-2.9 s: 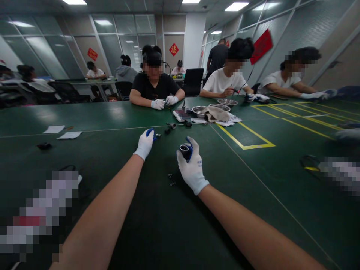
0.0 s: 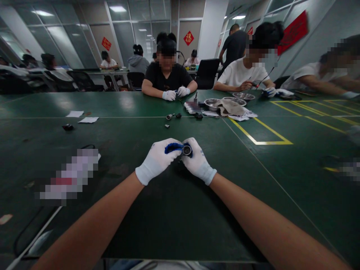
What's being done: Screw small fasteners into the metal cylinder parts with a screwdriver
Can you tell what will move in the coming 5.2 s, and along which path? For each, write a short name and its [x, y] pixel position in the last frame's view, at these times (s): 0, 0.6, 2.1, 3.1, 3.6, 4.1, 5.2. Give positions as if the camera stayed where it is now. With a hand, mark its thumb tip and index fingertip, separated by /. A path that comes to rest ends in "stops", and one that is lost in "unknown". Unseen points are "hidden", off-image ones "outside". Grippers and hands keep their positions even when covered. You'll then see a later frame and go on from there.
left hand: [181, 151]/[183, 147] [184, 153]/[183, 151] [177, 160]/[184, 161] [183, 152]/[184, 148] [185, 152]/[185, 154] [184, 150]/[182, 145] [181, 152]/[184, 147]

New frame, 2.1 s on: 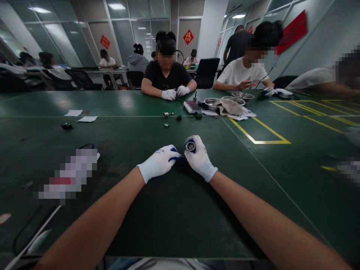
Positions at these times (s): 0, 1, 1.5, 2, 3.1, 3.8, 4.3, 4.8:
dark metal cylinder housing: [191, 146] [187, 149] [186, 150] [185, 149] [189, 149] [186, 151] [183, 151] [182, 151]
left hand: [176, 159]/[183, 160] [182, 151]/[184, 147] [184, 151]/[185, 153] [183, 149]/[181, 144] [180, 151]/[184, 146] [185, 153]/[184, 151] [181, 152]/[181, 152] [181, 152]/[180, 150]
right hand: [187, 152]/[186, 145] [181, 152]/[182, 149] [182, 154]/[181, 150] [182, 152]/[181, 148] [185, 154]/[185, 148] [181, 155]/[181, 151] [180, 157]/[177, 151] [179, 157]/[176, 149]

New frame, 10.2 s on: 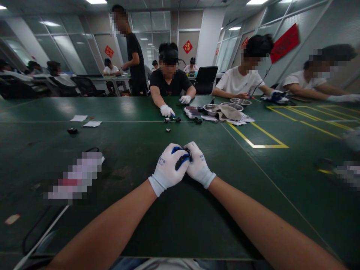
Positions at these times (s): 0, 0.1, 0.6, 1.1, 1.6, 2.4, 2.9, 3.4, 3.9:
left hand: [186, 160]/[188, 155] [186, 160]/[188, 155] [186, 160]/[187, 155] [186, 161]/[187, 155] [187, 160]/[187, 155] [187, 160]/[187, 155] [186, 159]/[188, 155] [183, 157]/[183, 144] [184, 158]/[183, 144]

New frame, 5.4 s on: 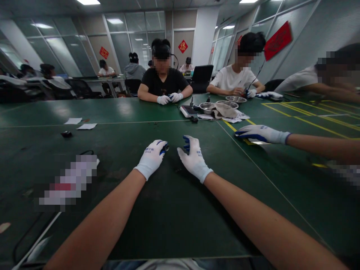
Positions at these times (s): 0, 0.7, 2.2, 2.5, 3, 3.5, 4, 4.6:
dark metal cylinder housing: [165, 148] [183, 118] stops
dark metal cylinder housing: hidden [239, 136] hidden [239, 134] [201, 136] [187, 140] [184, 144] [184, 144]
left hand: [162, 152]/[167, 144] [160, 149]/[160, 148] [164, 136]/[163, 130] [172, 149]/[170, 141] [178, 160]/[180, 152] [180, 164]/[186, 161] [174, 153]/[172, 140] [174, 150]/[172, 142]
right hand: [178, 150]/[182, 137] [177, 150]/[178, 146] unknown

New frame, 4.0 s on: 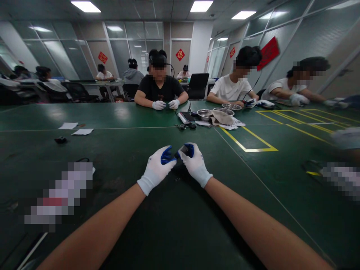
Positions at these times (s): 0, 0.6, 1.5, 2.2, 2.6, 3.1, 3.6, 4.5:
small black end cap: [176, 155] [174, 155] [179, 151] [169, 151] [162, 145] [161, 132] [161, 127] [162, 128]
left hand: [173, 160]/[171, 147] [172, 157]/[171, 149] [166, 151]/[167, 157] [168, 152]/[168, 146] [160, 145]/[161, 141] [161, 134]/[160, 132] [162, 130]/[158, 126] [174, 169]/[177, 163]
right hand: [178, 151]/[183, 147] [178, 150]/[182, 147] [182, 147]/[187, 145] [180, 147]/[185, 146] [191, 142]/[192, 142] [187, 147]/[189, 144] [184, 149]/[187, 144] [183, 150]/[185, 144]

